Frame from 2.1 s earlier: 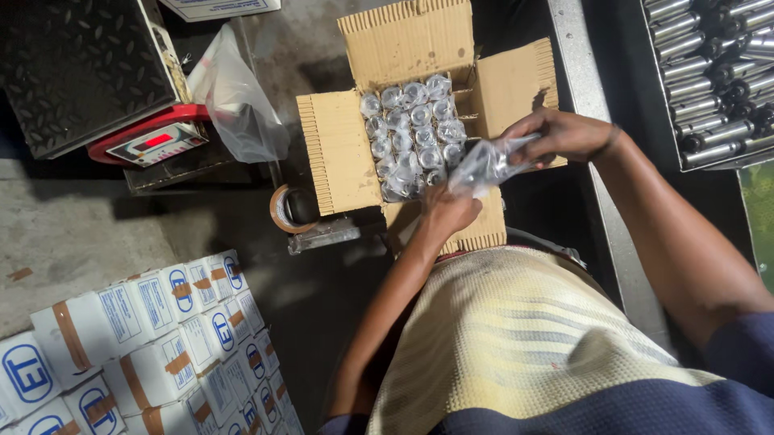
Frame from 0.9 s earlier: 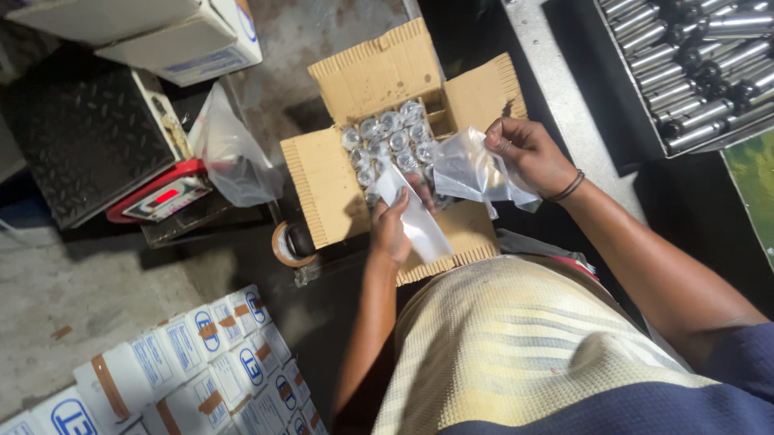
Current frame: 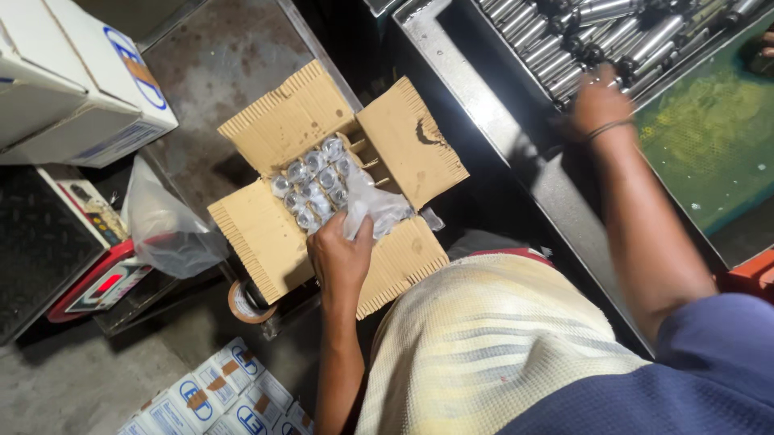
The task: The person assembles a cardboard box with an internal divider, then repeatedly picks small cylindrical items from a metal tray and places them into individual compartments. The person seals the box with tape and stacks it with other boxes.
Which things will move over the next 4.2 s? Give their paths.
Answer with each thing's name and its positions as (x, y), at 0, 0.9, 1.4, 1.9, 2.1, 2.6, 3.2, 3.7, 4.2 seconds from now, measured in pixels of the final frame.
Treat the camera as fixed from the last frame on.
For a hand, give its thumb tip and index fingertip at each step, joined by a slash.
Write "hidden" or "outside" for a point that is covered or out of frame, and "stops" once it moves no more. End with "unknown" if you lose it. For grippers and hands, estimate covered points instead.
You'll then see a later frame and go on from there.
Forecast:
steel cylindrical part: (593, 92) (407, 211) (404, 189) (396, 192) stops
steel cylindrical part: hidden hidden hidden hidden hidden hidden (631, 12) (431, 195) (382, 172)
small clear plastic bag: (373, 203) (386, 211) (400, 188) (394, 192) stops
small clear plastic bag: hidden hidden hidden hidden (386, 238) (408, 204) (372, 206) (384, 199) (379, 172)
bunch of clear plastic bags: (356, 217) (417, 224) (360, 260) (368, 253) (381, 236) (389, 199) (353, 222) (374, 213) (366, 261)
left hand: (368, 216)/(357, 214) (412, 214)/(415, 206) (350, 228)/(353, 231) (367, 229)/(366, 221) (368, 218)/(367, 205) (410, 198)/(406, 209) (363, 210)/(359, 224) (389, 205)/(391, 207) (349, 221)/(358, 227)
right hand: (551, 124)/(570, 78) (428, 211)/(419, 191) (412, 197)/(396, 176) (377, 194)/(376, 177) (386, 213)/(387, 202) (425, 215)/(413, 196) (611, 43)/outside (465, 190)/(451, 186) (401, 183)/(395, 166)

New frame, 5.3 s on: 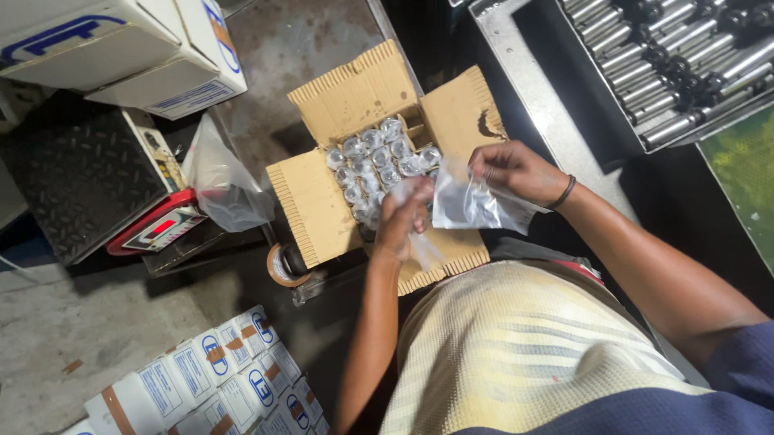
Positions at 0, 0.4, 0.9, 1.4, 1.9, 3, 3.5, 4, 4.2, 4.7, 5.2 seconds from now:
steel cylindrical part: hidden hidden (717, 80) (460, 193) (432, 133) hidden (423, 142) stops
steel cylindrical part: hidden hidden hidden hidden hidden hidden (667, 12) (506, 176) (462, 182) (446, 204) (426, 116)
small clear plastic bag: (474, 202) (483, 189) (446, 175) (447, 198) (430, 136) hidden (423, 142) stops
small clear plastic bag: hidden hidden hidden hidden (413, 259) (440, 178) (412, 192) (425, 176) (432, 181) (438, 204) (426, 116)
bunch of clear plastic bags: (415, 227) (447, 194) (419, 191) (443, 221) hidden hidden hidden hidden hidden hidden hidden
left hand: (429, 193)/(429, 187) (462, 188)/(451, 196) (434, 183)/(426, 194) (446, 192)/(452, 196) (394, 213)/(401, 215) (432, 199)/(429, 209) (425, 211)/(410, 231) (429, 198)/(428, 203) (449, 212)/(446, 219) (393, 206)/(408, 224) (402, 265)/(397, 267)
right hand: (472, 168)/(475, 177) (498, 189)/(490, 151) (692, 70)/(705, 91) (461, 195)/(452, 178) (434, 150)/(418, 132) (482, 176)/(486, 142) (638, 2)/(654, 37) (543, 166)/(518, 179) (493, 180)/(486, 204) (465, 198)/(445, 185) (468, 103)/(471, 104)

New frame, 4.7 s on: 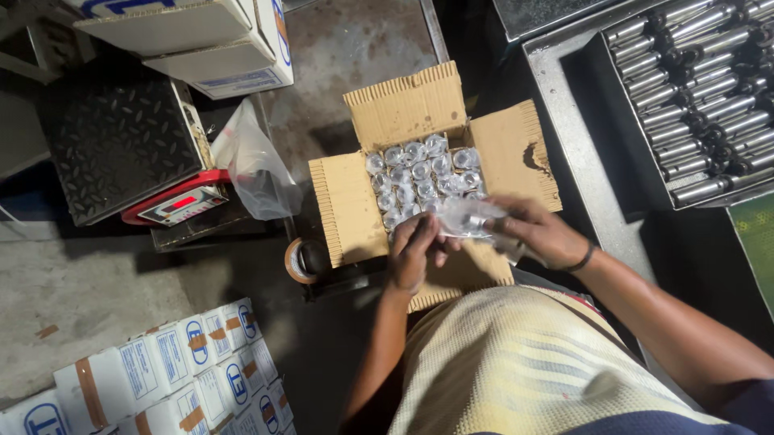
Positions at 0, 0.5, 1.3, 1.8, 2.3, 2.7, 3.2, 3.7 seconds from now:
cardboard box with divider: (427, 184) (427, 184) (423, 235) (420, 256) (419, 249) stops
steel cylindrical part: (474, 222) (465, 136) (465, 136) hidden hidden hidden hidden hidden
small clear plastic bag: (467, 221) (465, 136) (465, 136) hidden hidden hidden hidden hidden
left hand: (426, 215)/(437, 236) (412, 276)/(406, 277) (394, 272)/(378, 276) (376, 265)/(300, 231) (400, 230)/(401, 214) (402, 227)/(407, 202) (414, 217)/(409, 199) (437, 236)/(424, 214)
right hand: (495, 219)/(475, 204) (508, 130)/(510, 132) (474, 262)/(494, 286) (438, 217)/(424, 194) (435, 302)/(421, 246) (489, 234)/(520, 194) (458, 297)/(429, 213) (357, 221)/(349, 199)

